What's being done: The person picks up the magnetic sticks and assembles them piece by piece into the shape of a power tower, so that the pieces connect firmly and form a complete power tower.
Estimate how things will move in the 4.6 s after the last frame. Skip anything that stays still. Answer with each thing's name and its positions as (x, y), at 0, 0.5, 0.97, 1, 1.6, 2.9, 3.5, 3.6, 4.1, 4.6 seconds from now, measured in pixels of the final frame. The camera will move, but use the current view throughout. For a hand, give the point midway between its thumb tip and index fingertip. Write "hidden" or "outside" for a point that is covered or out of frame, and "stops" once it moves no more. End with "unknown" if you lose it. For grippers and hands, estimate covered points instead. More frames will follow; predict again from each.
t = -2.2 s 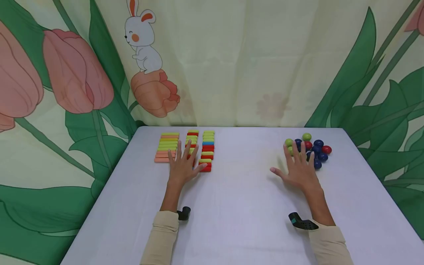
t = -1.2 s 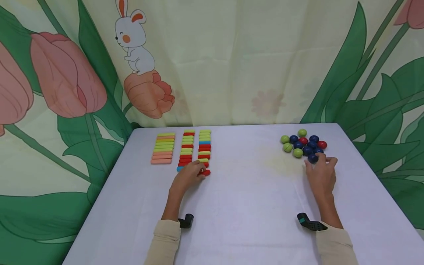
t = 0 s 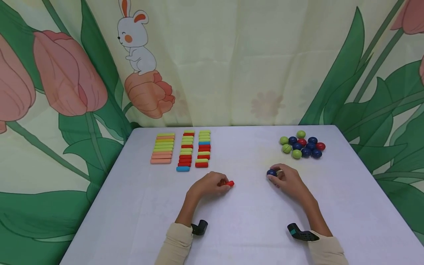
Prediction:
short red magnetic stick: (228, 183) (235, 184) (235, 185) (235, 184) (244, 188) (246, 191) (246, 191) (246, 191) (241, 181) (236, 172)
dark blue magnetic ball: (272, 174) (247, 179) (243, 180) (243, 180) (245, 175) (240, 177) (239, 179) (238, 180) (229, 179) (224, 174)
short red magnetic stick: (201, 165) (201, 165) (201, 165) (201, 165) (203, 164) (232, 186) (231, 191) (230, 192) (231, 192) (233, 183)
green magnetic ball: (286, 149) (286, 149) (286, 149) (286, 149) (286, 149) (286, 149) (286, 149) (286, 149) (285, 148) (259, 159)
left hand: (230, 188) (237, 190) (237, 189) (237, 189) (205, 168) (233, 187) (243, 182) (245, 185) (237, 180) (233, 174)
right hand: (273, 173) (248, 180) (245, 182) (245, 181) (246, 175) (241, 177) (254, 164) (267, 157) (287, 148) (260, 158)

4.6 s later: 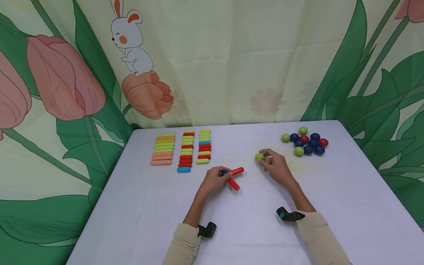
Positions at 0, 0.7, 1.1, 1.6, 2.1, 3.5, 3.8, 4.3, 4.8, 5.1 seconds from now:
short red magnetic stick: (237, 172) (237, 171) (238, 175) (236, 175) (234, 173) (234, 176) (237, 182) (236, 184) (234, 185) (235, 187)
dark blue magnetic ball: (225, 174) (226, 176) (228, 181) (229, 185) (229, 184) (242, 188) (247, 190) (246, 192) stops
short red magnetic stick: (234, 184) (237, 185) (240, 189) (241, 190) (240, 188) (248, 179) (250, 178) (249, 180) stops
green magnetic ball: (260, 158) (246, 165) (244, 169) (242, 169) (237, 166) (228, 169) (227, 175) (226, 177) (224, 178) (224, 181)
green magnetic ball: (299, 152) (299, 152) (299, 152) (300, 150) (295, 154) (254, 170) (252, 169) (251, 169) (248, 170) (247, 171)
short yellow-green magnetic stick: (202, 161) (202, 161) (202, 161) (202, 161) (202, 161) (202, 161) (202, 161) (205, 162) (223, 164) (228, 168)
left hand: (233, 174) (236, 176) (241, 182) (239, 190) (239, 189) (246, 188) (228, 174) (207, 166) (224, 167) (231, 171)
right hand: (261, 157) (248, 165) (256, 158) (297, 150) (296, 152) (255, 169) (255, 167) (253, 168) (251, 170) (250, 171)

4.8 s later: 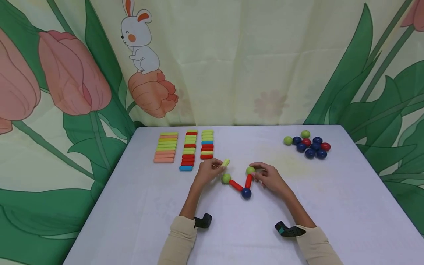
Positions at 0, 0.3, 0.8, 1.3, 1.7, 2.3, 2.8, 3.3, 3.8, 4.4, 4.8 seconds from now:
short red magnetic stick: (236, 185) (237, 187) (238, 189) (239, 188) (238, 187) (236, 177) (237, 167) stops
dark blue magnetic ball: (246, 194) (247, 195) (249, 196) (250, 195) (246, 196) (237, 188) (233, 177) stops
green magnetic ball: (226, 178) (226, 181) (227, 180) (229, 179) (230, 178) (233, 167) (241, 159) stops
short yellow-green magnetic stick: (225, 163) (230, 168) (238, 175) (240, 175) (241, 176) (244, 170) (248, 166) stops
short light blue magnetic stick: (186, 169) (186, 169) (186, 169) (186, 169) (186, 169) (188, 169) (193, 170) (229, 153) (242, 151) stops
left hand: (226, 167) (233, 171) (239, 178) (239, 180) (230, 171) (189, 171) (196, 173) (233, 157) (243, 153) (211, 158) (213, 165)

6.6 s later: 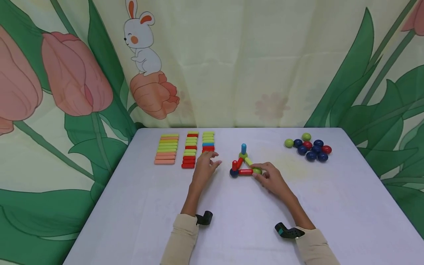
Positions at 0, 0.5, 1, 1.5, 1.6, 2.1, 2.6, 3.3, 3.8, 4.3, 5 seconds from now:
dark blue magnetic ball: (234, 173) (231, 168) (232, 159) (232, 158) (232, 158) (232, 157) (231, 160) (229, 174) stops
short red magnetic stick: (246, 172) (242, 171) (240, 166) (238, 165) (238, 165) (238, 165) (239, 168) (241, 175) stops
green magnetic ball: (243, 156) (247, 155) (254, 157) (254, 159) (254, 159) (254, 159) (252, 157) (241, 158) (238, 160) stops
green magnetic ball: (257, 172) (254, 172) (247, 174) (246, 175) (246, 175) (246, 175) (247, 174) (253, 176) stops
short light blue magnetic stick: (244, 149) (248, 148) (255, 149) (255, 151) (255, 151) (255, 151) (253, 150) (242, 151) (238, 153) stops
short red magnetic stick: (235, 166) (232, 160) (233, 152) (233, 151) (233, 151) (233, 151) (231, 153) (229, 166) (227, 169) stops
short yellow-green magnetic stick: (210, 156) (211, 157) (217, 166) (242, 164) (243, 165) (247, 167) (248, 166) (253, 168) stops
green magnetic ball: (289, 143) (289, 143) (289, 143) (289, 143) (289, 143) (289, 143) (289, 143) (289, 143) (287, 143) (265, 146) (239, 145)
left hand: (222, 159) (213, 161) (221, 169) (245, 166) (247, 165) (250, 168) (231, 155) (233, 172) (234, 176) (234, 172) (235, 171)
right hand: (254, 171) (251, 173) (248, 175) (249, 175) (249, 175) (248, 174) (249, 174) (270, 162) (289, 143) (266, 146) (241, 145)

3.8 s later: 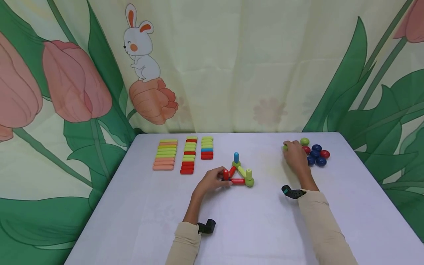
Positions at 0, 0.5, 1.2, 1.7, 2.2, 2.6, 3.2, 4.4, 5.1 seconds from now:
short red magnetic stick: (232, 172) (232, 172) (232, 172) (232, 172) (232, 172) (231, 176) (231, 177) stops
dark blue magnetic ball: (226, 180) (226, 180) (226, 180) (226, 180) (225, 181) (230, 191) (230, 192) (230, 192) (232, 195)
green magnetic ball: (236, 164) (236, 164) (236, 164) (236, 164) (234, 165) (231, 170) stops
short light blue magnetic stick: (237, 158) (237, 158) (237, 158) (237, 158) (235, 159) (231, 164) stops
short red magnetic stick: (226, 174) (226, 174) (226, 174) (226, 174) (227, 176) (230, 184) (230, 184) (230, 184) (232, 187)
green magnetic ball: (286, 147) (263, 151) (238, 150) (237, 150) (235, 151) (231, 155) stops
dark blue magnetic ball: (311, 160) (311, 160) (311, 160) (311, 160) (310, 161) (310, 161) (295, 164) (251, 172) (253, 168)
left hand: (233, 180) (233, 177) (234, 176) (233, 181) (233, 184) (231, 188) (230, 167) (236, 170) (235, 171)
right hand: (288, 147) (264, 150) (239, 150) (250, 149) (303, 153) (308, 160) (296, 161) (253, 173) (255, 170)

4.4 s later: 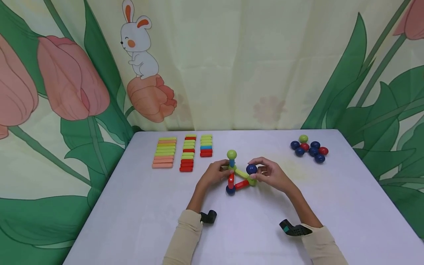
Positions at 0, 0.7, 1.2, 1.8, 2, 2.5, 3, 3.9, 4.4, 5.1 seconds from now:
short red magnetic stick: (231, 175) (231, 178) (232, 183) (235, 185) (236, 184) (238, 180) stops
dark blue magnetic ball: (231, 190) (232, 192) (235, 196) (243, 194) (245, 190) (249, 182) stops
short red magnetic stick: (242, 184) (243, 185) (244, 187) (246, 181) (246, 176) (243, 170) stops
green magnetic ball: (232, 169) (231, 170) (229, 173) (226, 176) (225, 176) (225, 177) (226, 177) stops
green magnetic ball: (252, 180) (253, 180) (252, 180) (248, 173) (245, 169) (238, 162) stops
short yellow-green magnetic stick: (241, 174) (241, 175) (240, 176) (237, 174) (235, 173) (232, 169) stops
short light blue magnetic stick: (232, 163) (231, 164) (229, 168) (225, 172) (225, 172) (224, 173) stops
short red magnetic stick: (231, 182) (232, 185) (236, 189) (244, 188) (246, 184) (249, 175) stops
short yellow-green magnetic stick: (252, 176) (253, 174) (253, 175) (248, 167) (246, 163) (238, 157) stops
green magnetic ball: (231, 155) (230, 156) (228, 160) (225, 164) (223, 164) (223, 165) stops
dark blue magnetic ball: (251, 169) (253, 166) (254, 166) (249, 158) (246, 155) (238, 149) stops
dark blue magnetic ball: (299, 152) (299, 152) (299, 152) (298, 151) (295, 154) (284, 154) (257, 157) (251, 167) stops
left hand: (235, 168) (235, 169) (235, 175) (233, 177) (232, 178) (233, 176) (232, 176) (231, 181) (208, 173) (161, 166)
right hand: (253, 171) (255, 167) (265, 157) (299, 148) (296, 151) (286, 151) (259, 157) (253, 177) (252, 181) (252, 184)

